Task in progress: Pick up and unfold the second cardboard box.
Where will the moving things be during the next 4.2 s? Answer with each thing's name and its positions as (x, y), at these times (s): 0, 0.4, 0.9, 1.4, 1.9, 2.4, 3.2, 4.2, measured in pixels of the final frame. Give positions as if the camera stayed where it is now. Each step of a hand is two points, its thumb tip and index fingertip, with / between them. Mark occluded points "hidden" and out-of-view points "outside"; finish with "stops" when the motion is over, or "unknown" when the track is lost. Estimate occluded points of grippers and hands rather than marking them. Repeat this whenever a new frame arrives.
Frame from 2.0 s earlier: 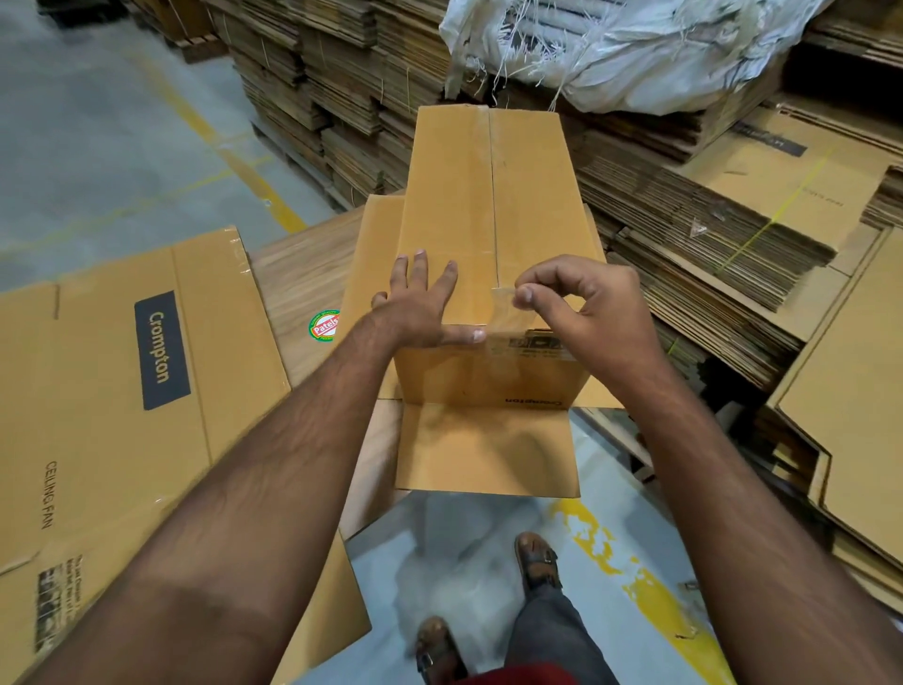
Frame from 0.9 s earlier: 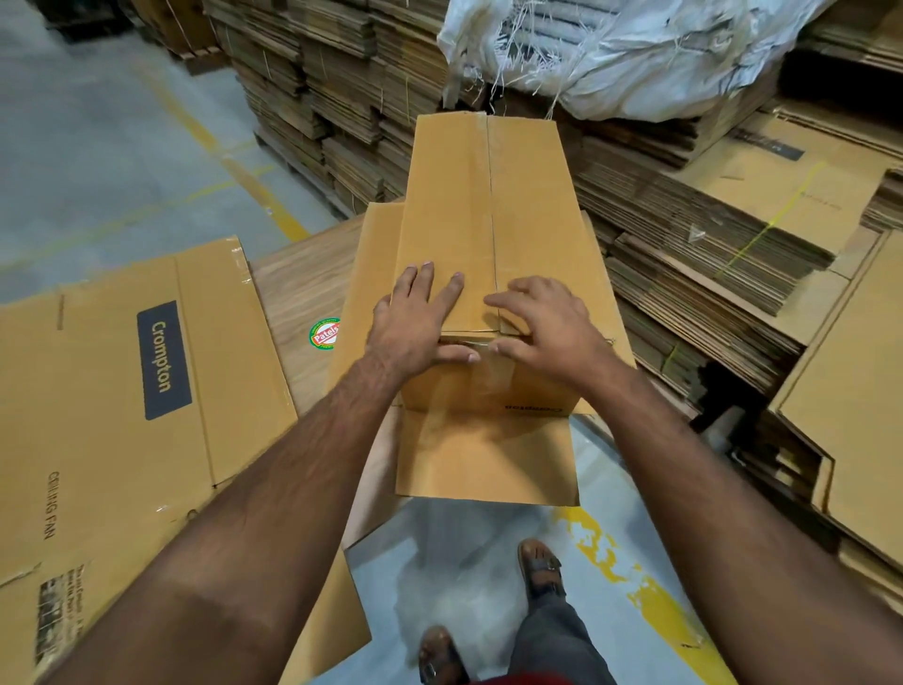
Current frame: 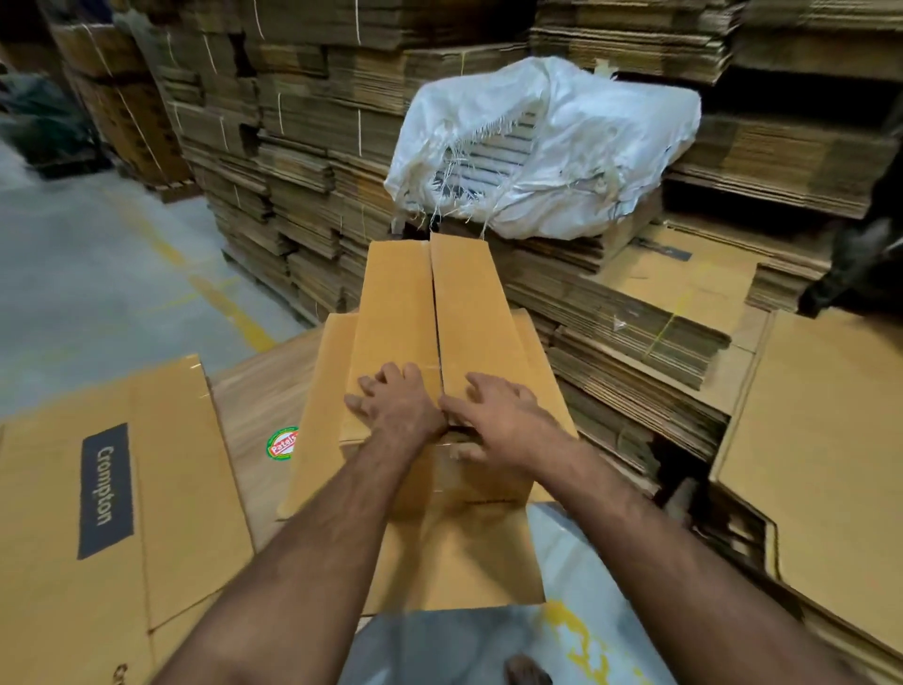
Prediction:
brown Crompton cardboard box: (437, 410) (432, 405) (447, 404) (430, 399) (423, 399) (419, 402) (455, 409) (475, 411)
left hand: (446, 409)/(409, 378) (439, 408)/(393, 378) (435, 412)/(391, 381) (345, 330)/(342, 344) (245, 342)/(261, 335) (280, 368)/(313, 333) (331, 391)/(345, 369) (431, 425)/(404, 392)
right hand: (454, 451)/(442, 397) (483, 361)/(484, 336) (517, 390)/(549, 375) (512, 399)/(542, 384) (396, 394)/(413, 364) (409, 329)/(408, 321) (433, 385)/(450, 383) (509, 403)/(498, 377)

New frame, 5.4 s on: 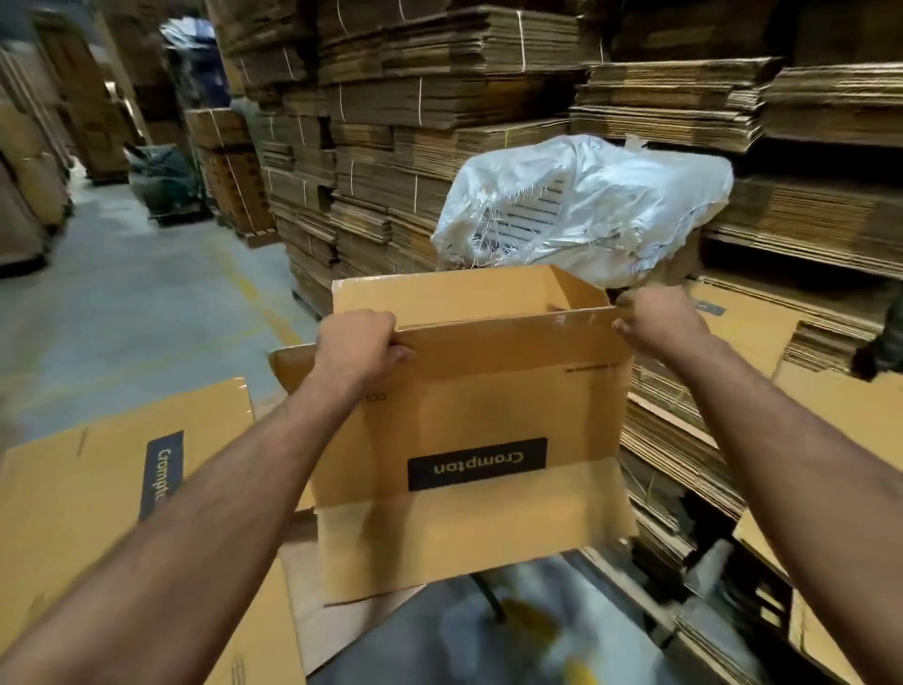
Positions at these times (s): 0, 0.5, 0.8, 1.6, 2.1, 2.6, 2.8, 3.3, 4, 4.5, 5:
brown Crompton cardboard box: (473, 417) (469, 429) (462, 423) (439, 436) (459, 414) (475, 377) (477, 382) (488, 399) (497, 382) (495, 351) (445, 376)
left hand: (414, 346)/(383, 337) (460, 367)/(461, 397) (452, 418)/(453, 411) (400, 431)/(394, 394) (382, 378)/(358, 351) (375, 290)/(334, 253) (380, 317)/(340, 269) (393, 315)/(366, 290) (408, 302)/(377, 297) (284, 306)/(160, 285) (241, 330)/(232, 319)
right hand: (619, 320)/(624, 316) (488, 416)/(499, 397) (487, 426)/(503, 407) (499, 452)/(509, 435) (509, 394)/(538, 391) (526, 304)/(550, 298) (525, 320)/(550, 315) (517, 329)/(551, 323) (482, 301)/(507, 269) (459, 264)/(491, 252) (437, 240)/(456, 221)

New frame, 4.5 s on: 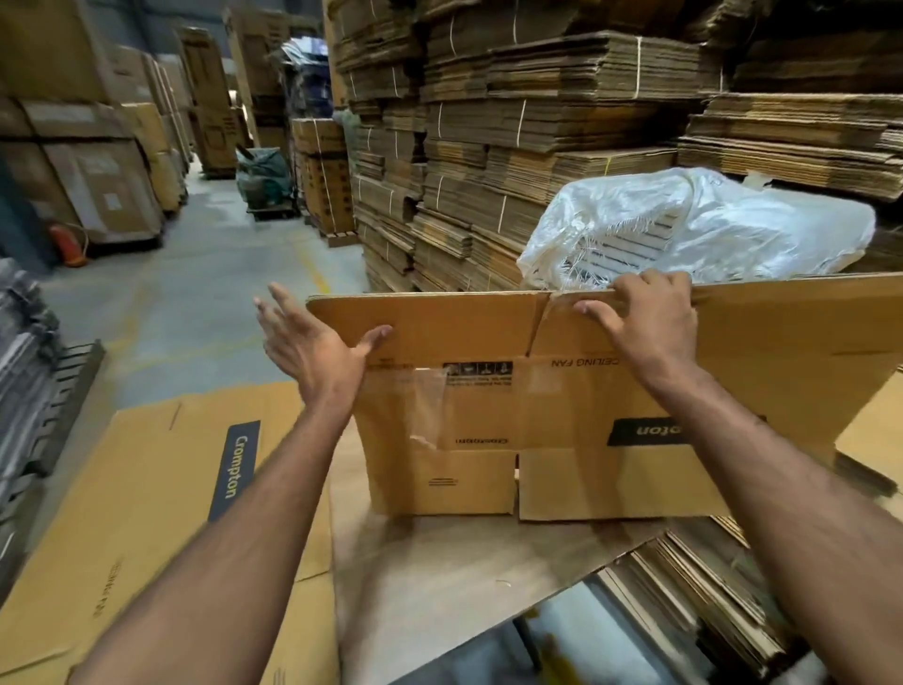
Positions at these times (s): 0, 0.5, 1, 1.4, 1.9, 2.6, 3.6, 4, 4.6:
brown Crompton cardboard box: (607, 403) (546, 419) (503, 435) (472, 434) (373, 436) (324, 663) outside outside outside
left hand: (391, 324)/(281, 290) (346, 342)/(338, 330) (323, 340)/(323, 345) (306, 338)/(304, 332) (231, 424)/(226, 428) outside/(186, 678) outside outside outside
right hand: (576, 302)/(609, 292) (554, 274)/(575, 255) (562, 356)/(573, 353) (532, 392)/(542, 381) (443, 570)/(474, 506) outside outside outside outside

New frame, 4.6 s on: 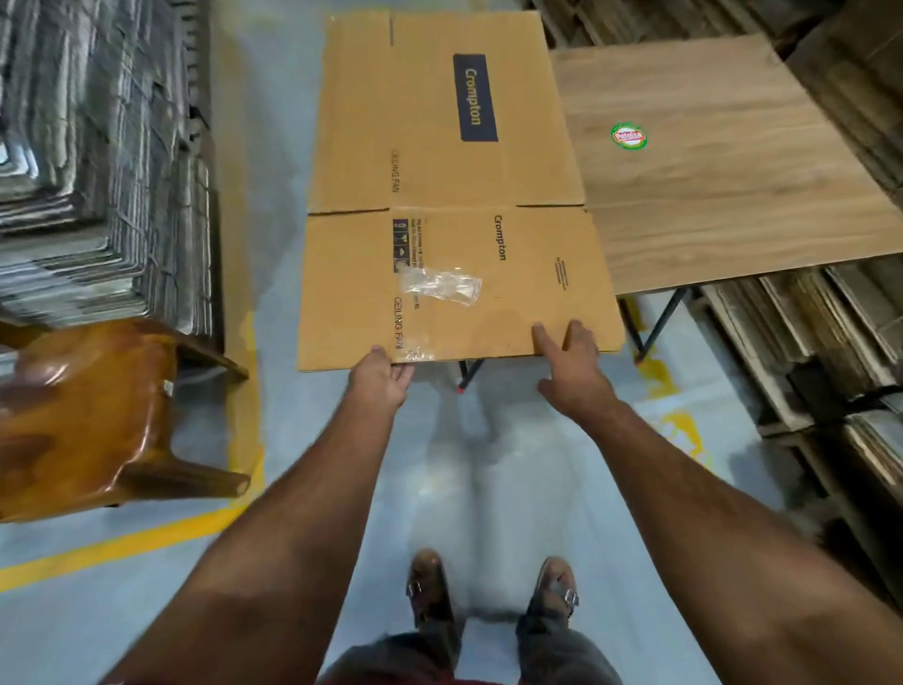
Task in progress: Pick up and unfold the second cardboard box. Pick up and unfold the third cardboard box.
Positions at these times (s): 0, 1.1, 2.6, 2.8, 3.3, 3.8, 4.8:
brown Crompton cardboard box: (451, 191) (471, 171) stops
left hand: (386, 347)/(393, 344) (647, 315)/(628, 308) outside outside outside outside outside
right hand: (545, 380)/(542, 324) (684, 373)/(727, 312) outside outside outside outside outside

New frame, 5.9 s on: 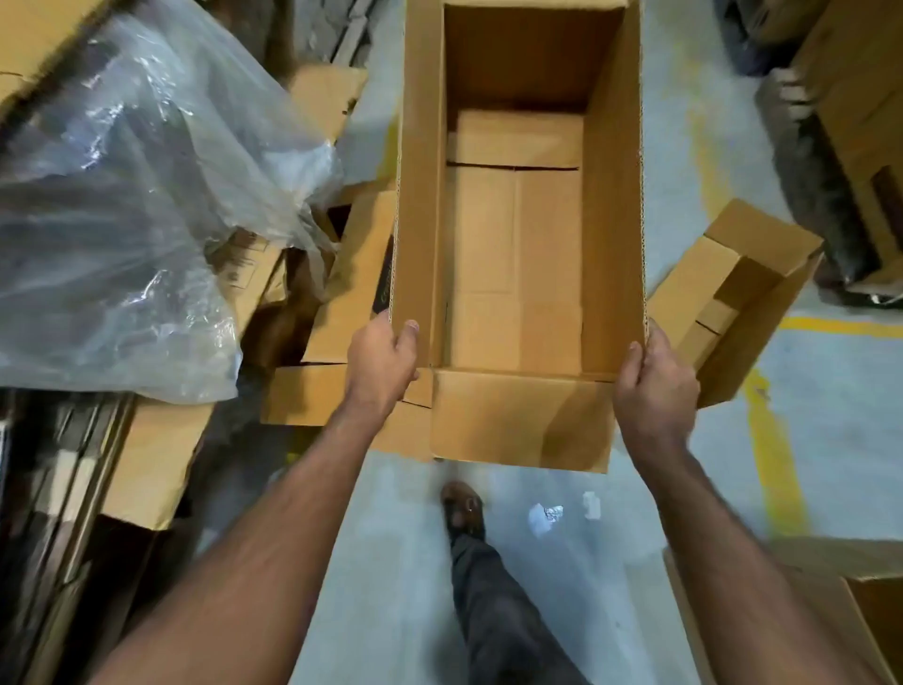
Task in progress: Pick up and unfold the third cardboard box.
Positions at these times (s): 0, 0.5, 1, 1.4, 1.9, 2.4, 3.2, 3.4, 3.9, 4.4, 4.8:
brown Crompton cardboard box: (519, 226) (499, 322) outside hidden hidden hidden hidden hidden hidden hidden hidden
left hand: (409, 319)/(406, 323) (173, 577)/(191, 545) unknown
right hand: (637, 343)/(643, 315) outside unknown

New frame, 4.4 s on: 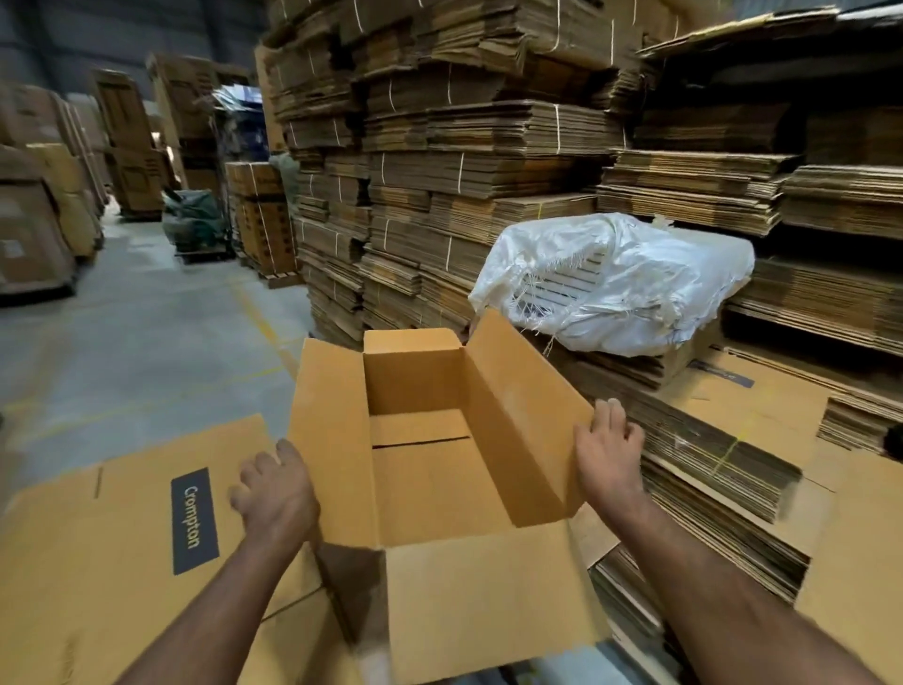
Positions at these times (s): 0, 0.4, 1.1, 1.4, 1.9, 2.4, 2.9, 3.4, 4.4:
brown Crompton cardboard box: (440, 466) (439, 469) (448, 469) (449, 467) (480, 412) (527, 347) (482, 421) (474, 444) (484, 439)
left hand: (300, 489)/(280, 450) (452, 564)/(411, 520) (488, 547)/(476, 542) (483, 525)/(479, 535) (484, 402)/(481, 417) (443, 339)/(474, 345) (447, 494)/(489, 499) (453, 500)/(481, 530) (457, 489)/(437, 459)
right hand: (579, 459)/(582, 429) (518, 528)/(548, 473) (536, 551)/(550, 478) (534, 522)/(550, 462) (543, 434)/(619, 413) (546, 344)/(585, 334) (471, 446)/(472, 367) (478, 520)/(469, 464) (474, 449)/(470, 448)

